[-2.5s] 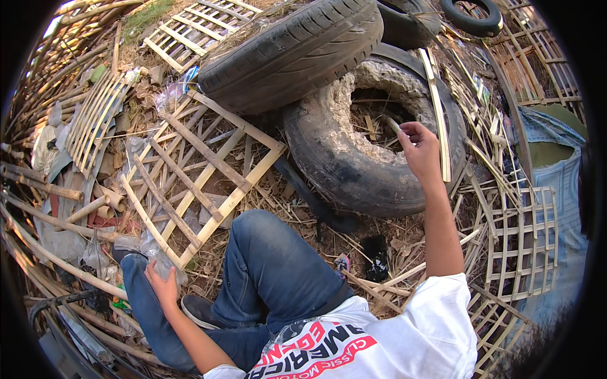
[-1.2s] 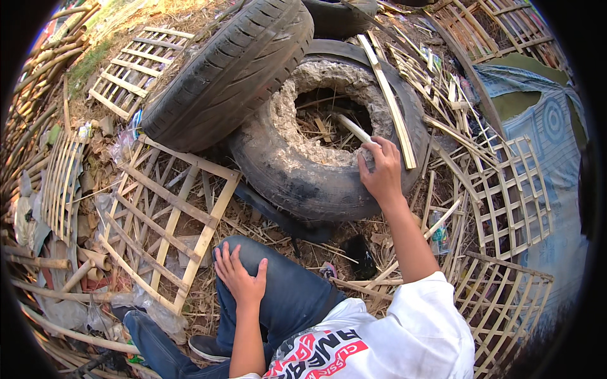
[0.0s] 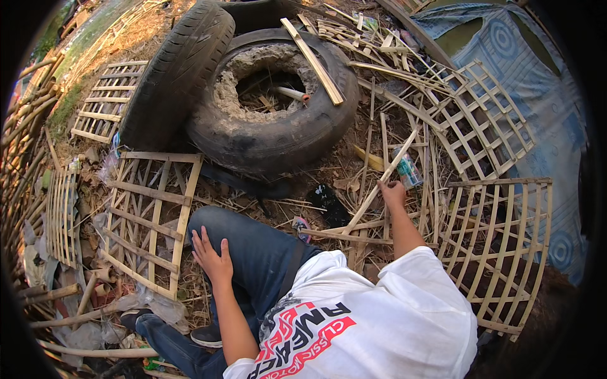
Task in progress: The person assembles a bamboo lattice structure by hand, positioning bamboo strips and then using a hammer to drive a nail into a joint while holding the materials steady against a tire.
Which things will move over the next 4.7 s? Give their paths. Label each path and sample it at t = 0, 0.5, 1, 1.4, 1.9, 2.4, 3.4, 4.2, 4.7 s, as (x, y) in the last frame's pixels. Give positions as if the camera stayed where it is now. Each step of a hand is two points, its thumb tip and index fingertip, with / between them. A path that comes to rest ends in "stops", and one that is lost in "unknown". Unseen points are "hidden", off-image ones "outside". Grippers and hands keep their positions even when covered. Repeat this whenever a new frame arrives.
long pale bamboo stick: (384, 178) (386, 184) (394, 188) (394, 188) (394, 188) (394, 188) (394, 188) (391, 186) (393, 179)
thin weathered bamboo slat: (370, 137) (370, 137) (370, 137) (369, 132) (384, 129) (418, 144) (427, 176) hidden hidden
right hand: (379, 182)/(389, 186) (383, 183)/(387, 186) (393, 184)/(402, 184) (361, 183)/(369, 179) (382, 158)/(376, 169) (424, 181)/(420, 192) (404, 215)/(412, 215) (391, 176)/(392, 181) (407, 166)/(396, 173)

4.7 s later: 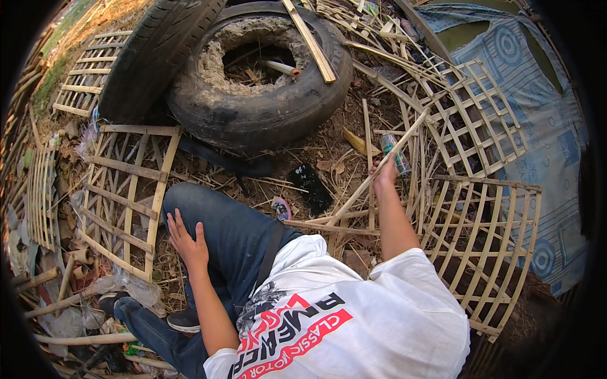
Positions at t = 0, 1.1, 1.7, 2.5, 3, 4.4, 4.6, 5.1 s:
long pale bamboo stick: (381, 166) (386, 201) stops
flat tan bamboo strip with a node at one end: (391, 57) (391, 57) (390, 56) (370, 98) (380, 120) (477, 137) (479, 132) (457, 104)
long narrow yellowish bamboo strip: hidden hidden (391, 64) (356, 78) (358, 78) (358, 80) (389, 120) (368, 160)
pale split bamboo strip: hidden hidden hidden (360, 47) (356, 45) (346, 45) (352, 45) (400, 73)
right hand: (394, 153)/(383, 159) (405, 160)/(418, 158) (386, 69)/(392, 59) (358, 102)/(372, 104) (362, 119)/(379, 126) (503, 142)/(489, 150) (499, 128)/(483, 142) (479, 86)/(469, 106)

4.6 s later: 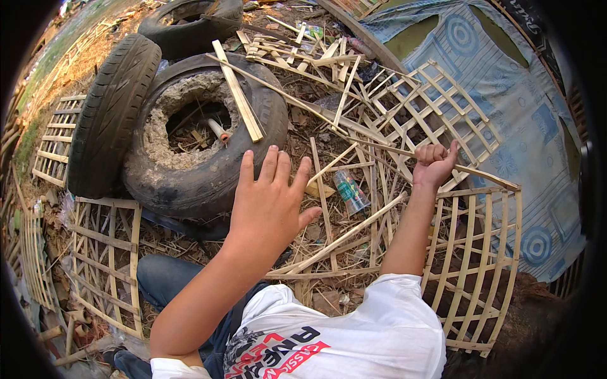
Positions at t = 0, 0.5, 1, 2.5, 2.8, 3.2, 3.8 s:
flat tan bamboo strip with a node at one end: (432, 158) (409, 131) (401, 132) (357, 115) (319, 116) (359, 164) (360, 181)
long narrow yellowish bamboo strip: (331, 164) (313, 211) (304, 224) (268, 271) (281, 273) (267, 265) (243, 264)
pale split bamboo strip: (280, 91) (338, 107) (344, 118) (322, 140) (329, 135) (323, 139) (318, 128)
left hand: (309, 214)/(297, 166) (309, 257)/(287, 249) (289, 259)/(283, 267) (259, 279)/(249, 286) (265, 276)/(260, 278) (243, 274)/(241, 273) (228, 275)/(221, 272)
right hand: (459, 142)/(441, 163) (430, 99)/(420, 126) (426, 104)/(418, 116) (319, 180)/(324, 179) (315, 195)/(316, 193) (332, 180)/(349, 172) (338, 175)/(357, 184)

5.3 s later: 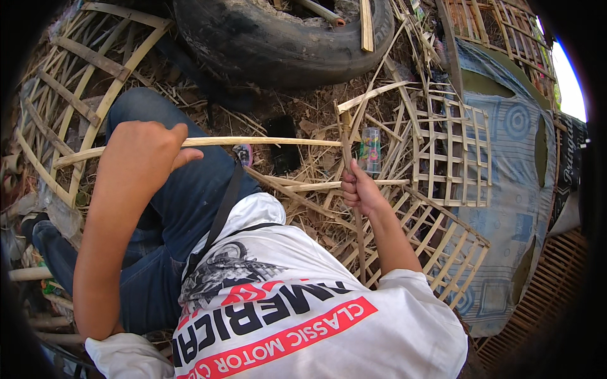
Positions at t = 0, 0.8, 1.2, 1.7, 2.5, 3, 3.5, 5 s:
flat tan bamboo strip with a node at one end: (353, 185) (352, 167) (355, 176) (356, 174) (346, 184) (348, 185) (352, 184) (392, 155)
long narrow yellowish bamboo strip: (204, 141) (206, 142) (209, 142) (211, 150) (237, 199) (231, 209) (234, 207) (214, 169)
pale split bamboo strip: (373, 93) (365, 92) (366, 97) (366, 95) (344, 112) (341, 109) (342, 109) (372, 90)
left hand: (194, 156)/(165, 145) (184, 165)/(158, 143) (184, 181)/(160, 136) (325, 127)/(302, 100) (332, 129)/(319, 129) (319, 120)/(298, 131) (309, 127)/(295, 145) (367, 88)/(351, 108)
right hand: (355, 158)/(354, 181) (349, 157)/(351, 164) (355, 159)/(356, 176) (355, 167)/(359, 171) (340, 180)/(345, 178) (341, 184)/(346, 181) (345, 180)/(352, 177) (365, 168)/(374, 163)

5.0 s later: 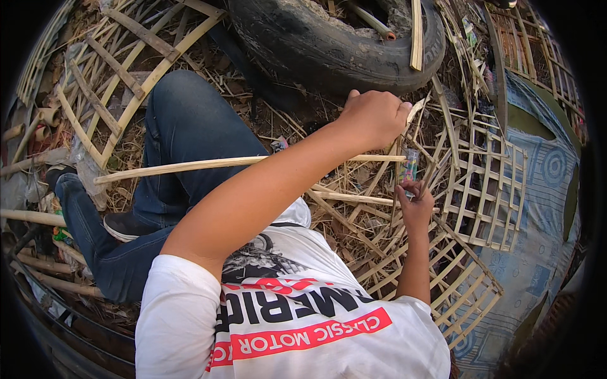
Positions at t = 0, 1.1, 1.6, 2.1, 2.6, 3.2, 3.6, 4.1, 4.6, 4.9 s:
flat tan bamboo strip with a node at one end: (425, 180) (510, 142) (104, 167) (78, 177) (98, 170) (115, 153) (153, 92) (155, 91) (150, 97) (149, 98)
left hand: (409, 107)/(392, 125) (196, 169)/(184, 131) (85, 165)/(105, 146) (48, 215)/(54, 202) (106, 187)/(91, 166) (121, 128)/(122, 134) (156, 86)/(154, 73) (153, 90)/(159, 93) (151, 95)/(159, 104) (150, 96)/(158, 111)
right hand: (397, 189)/(406, 185) (520, 172)/(504, 177) (100, 176)/(115, 180) (150, 122)/(155, 109) (180, 102)/(162, 91) (149, 86)/(158, 39) (163, 57)/(166, 55) (156, 77)/(162, 80) (148, 79)/(158, 79) (148, 82)/(157, 81)

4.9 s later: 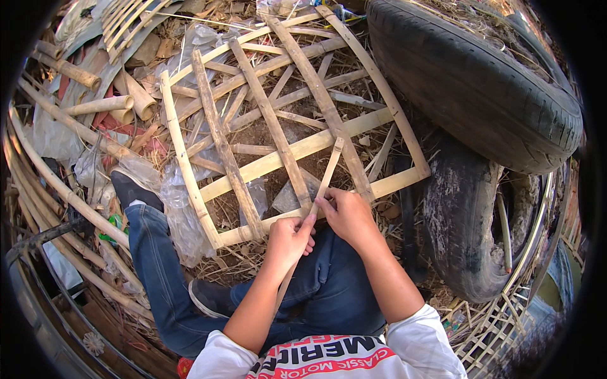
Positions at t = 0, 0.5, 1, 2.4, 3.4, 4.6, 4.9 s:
flat tan bamboo strip with a node at one end: (311, 216) (310, 218) (310, 214) (310, 218) (310, 218) (304, 246) (311, 301)
left hand: (313, 215)/(314, 233) (312, 219)/(313, 237) (310, 220)/(310, 241) (308, 226)/(315, 239) (306, 230)/(313, 242) (305, 253)/(310, 265) (312, 306)/(319, 313)
right hand: (320, 200)/(327, 200) (320, 199)/(326, 200) (319, 199)/(327, 202) (320, 199)/(327, 204) (319, 201)/(325, 205) (345, 233)/(345, 229) (351, 316)/(347, 304)

